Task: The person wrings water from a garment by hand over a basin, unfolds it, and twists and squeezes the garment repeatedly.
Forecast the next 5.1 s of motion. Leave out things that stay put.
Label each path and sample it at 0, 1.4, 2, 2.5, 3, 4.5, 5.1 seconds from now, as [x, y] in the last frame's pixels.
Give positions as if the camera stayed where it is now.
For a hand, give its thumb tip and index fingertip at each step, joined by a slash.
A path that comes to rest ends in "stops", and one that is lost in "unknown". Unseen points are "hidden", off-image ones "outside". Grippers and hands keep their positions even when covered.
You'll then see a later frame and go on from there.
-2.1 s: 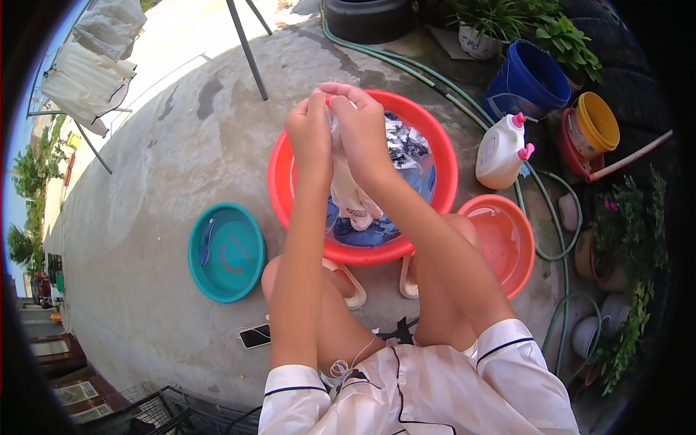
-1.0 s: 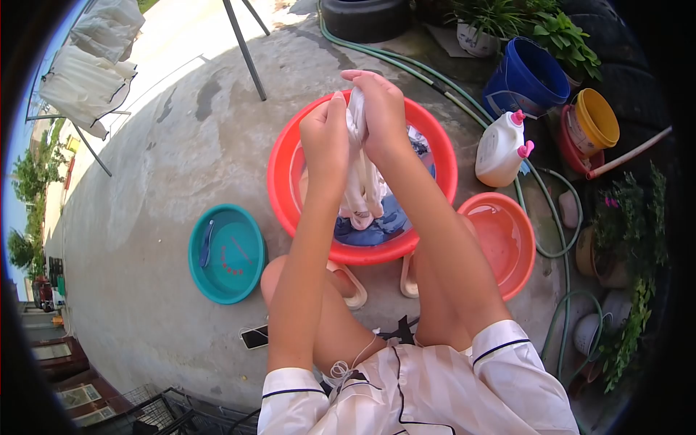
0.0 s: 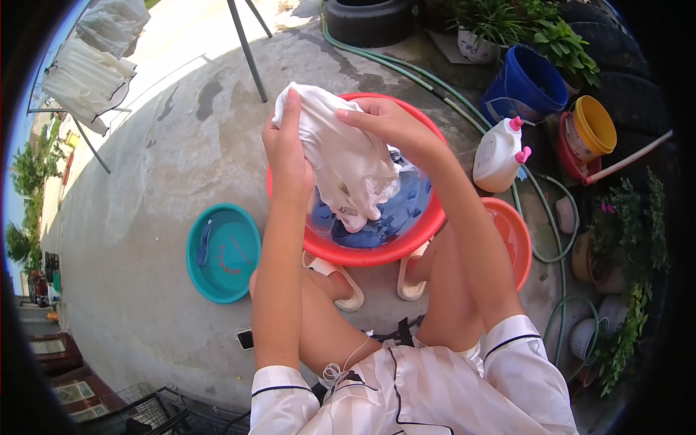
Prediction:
wet white garment: [344, 152] [381, 144] [363, 153] [366, 147] [367, 154] [356, 165] [364, 166]
left hand: [291, 93]/[307, 93] [369, 136]/[365, 119] [330, 111]/[344, 108] [333, 121]/[339, 117] [343, 118]/[352, 119] [338, 119]/[350, 117] [350, 150]/[337, 159]
right hand: [341, 116]/[335, 118] [417, 60]/[403, 62] [373, 98]/[362, 97] [408, 80]/[398, 88] [382, 102]/[379, 105] [380, 178]/[381, 167] [410, 120]/[401, 117]

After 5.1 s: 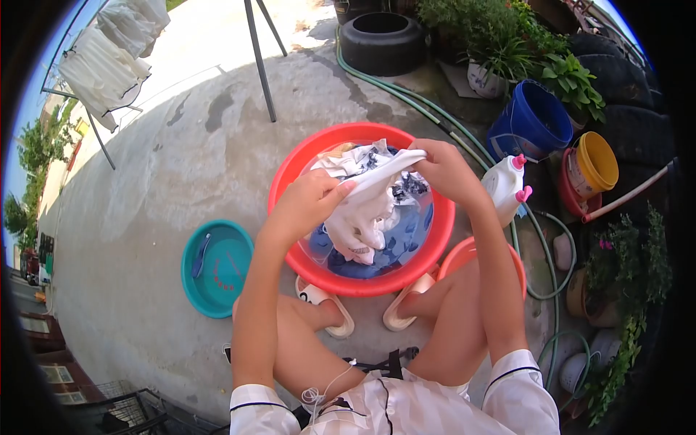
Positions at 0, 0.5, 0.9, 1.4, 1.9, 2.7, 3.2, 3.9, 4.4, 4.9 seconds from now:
wet white garment: [363, 204] [367, 200] [359, 196] [372, 190] [380, 186] [374, 192] [346, 192] [345, 167] [313, 179] [323, 198]
left hand: [351, 189]/[338, 196] [350, 201]/[337, 198] [333, 179]/[320, 185] [331, 172]/[327, 188] [344, 172]/[345, 175] [335, 163]/[348, 184] [333, 150]/[351, 152] [342, 148]/[360, 147] [290, 137]/[318, 146] [281, 116]/[309, 130]
right hand: [413, 162]/[404, 157] [409, 154]/[400, 154] [418, 150]/[406, 148] [413, 136]/[396, 139] [423, 130]/[403, 136] [420, 133]/[403, 159] [339, 188]/[354, 176] [340, 169]/[352, 165] [311, 182]/[313, 169] [306, 128]/[306, 139]

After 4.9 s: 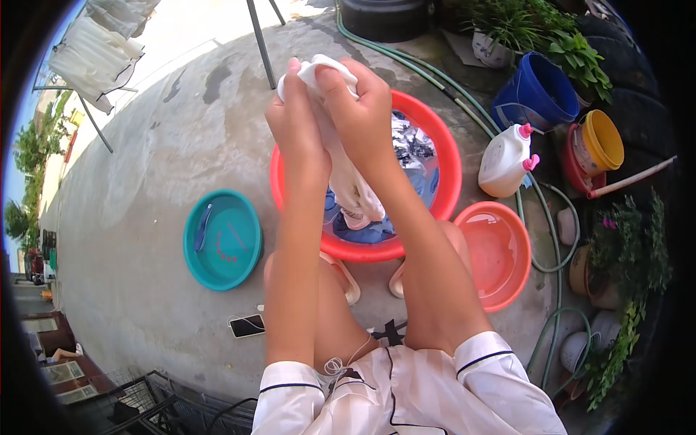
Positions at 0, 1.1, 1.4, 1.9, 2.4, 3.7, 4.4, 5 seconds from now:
wet white garment: [335, 147] [363, 171] [348, 164] [331, 153] [348, 161] [363, 154] [371, 155] [363, 166]
left hand: [289, 63]/[319, 78] [360, 77]/[364, 112] [322, 73]/[336, 106] [306, 72]/[319, 102] [328, 76]/[338, 103] [354, 85]/[356, 120] [373, 92]/[368, 123] [359, 85]/[357, 116]
right hand: [318, 70]/[317, 85] [372, 70]/[355, 87] [353, 79]/[335, 97] [337, 81]/[319, 96] [361, 77]/[346, 92] [367, 74]/[353, 89] [378, 77]/[365, 93] [376, 76]/[359, 90]

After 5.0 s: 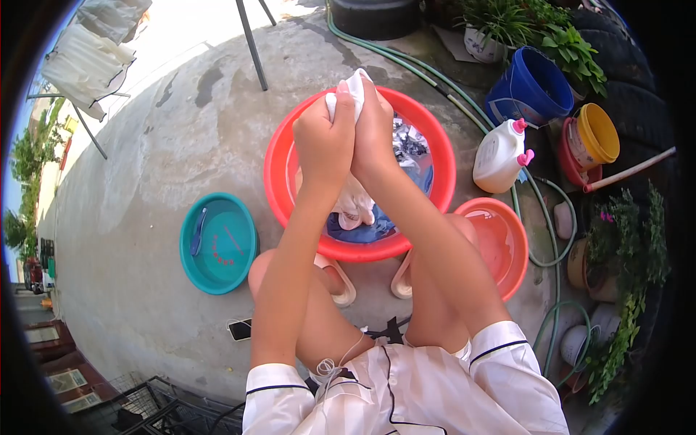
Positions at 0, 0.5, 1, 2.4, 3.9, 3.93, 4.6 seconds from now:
wet white garment: [352, 169] [356, 170] [362, 167] [324, 160] [336, 162] [329, 162] [324, 163]
left hand: [345, 87]/[345, 118] [352, 89]/[349, 116] [365, 100]/[357, 126] [295, 79]/[311, 102] [308, 79]/[318, 98] [304, 79]/[316, 98] [293, 77]/[305, 102]
right hand: [363, 76]/[345, 92] [363, 76]/[350, 94] [364, 74]/[351, 90] [325, 89]/[313, 106] [341, 83]/[322, 96] [337, 85]/[318, 97] [326, 89]/[310, 103]

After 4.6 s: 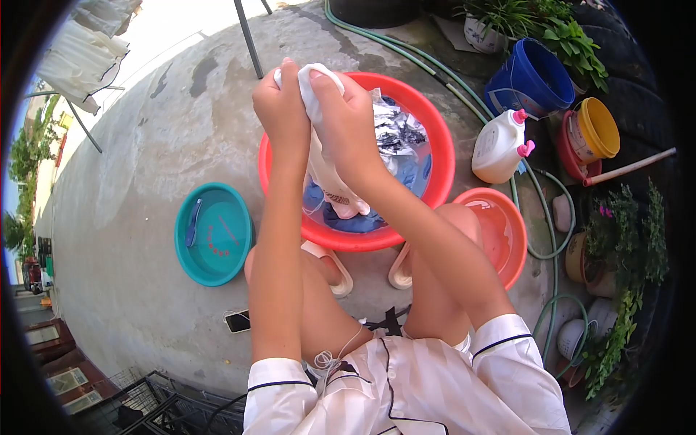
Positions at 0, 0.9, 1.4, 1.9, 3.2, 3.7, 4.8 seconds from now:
wet white garment: [321, 150] [355, 160] [363, 164] [364, 162] [350, 160] [356, 164] [356, 163]
left hand: [288, 60]/[301, 86] [347, 69]/[345, 97] [366, 80]/[359, 106] [367, 79]/[360, 109] [336, 65]/[341, 96] [346, 70]/[349, 95] [345, 68]/[350, 87]
right hand: [323, 72]/[305, 86] [359, 59]/[345, 77] [368, 65]/[355, 79] [366, 58]/[352, 73] [346, 60]/[328, 73] [353, 62]/[334, 78] [355, 60]/[341, 76]

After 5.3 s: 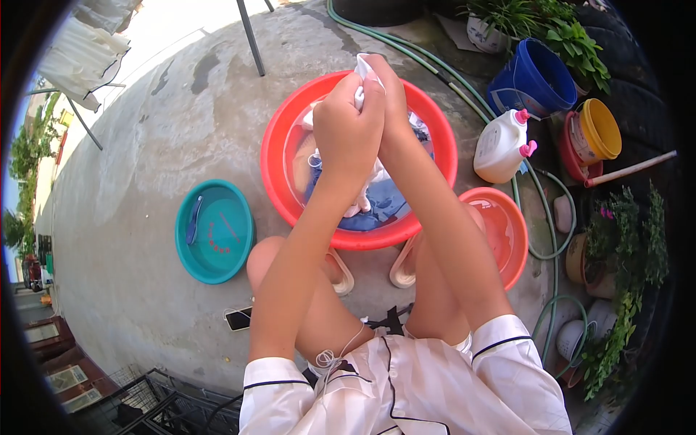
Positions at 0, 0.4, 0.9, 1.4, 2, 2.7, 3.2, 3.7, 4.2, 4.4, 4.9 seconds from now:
wet white garment: [370, 163] [339, 147] [327, 154] [327, 155] [339, 151] [356, 156] [337, 149] [335, 150] [343, 148] [358, 155] [346, 155]
left hand: [372, 80]/[366, 101] [311, 57]/[320, 82] [293, 59]/[307, 81] [292, 58]/[310, 79] [310, 58]/[321, 78] [347, 63]/[347, 88] [309, 57]/[316, 80] [309, 57]/[310, 82] [314, 57]/[323, 80] [349, 69]/[353, 93] [320, 60]/[331, 87]
right hand: [368, 58]/[358, 76] [342, 62]/[329, 83] [322, 75]/[312, 95] [325, 73]/[312, 94] [339, 68]/[325, 84] [363, 60]/[349, 77] [340, 66]/[327, 86] [344, 68]/[325, 84] [349, 67]/[338, 90] [363, 62]/[352, 83] [344, 68]/[330, 89]

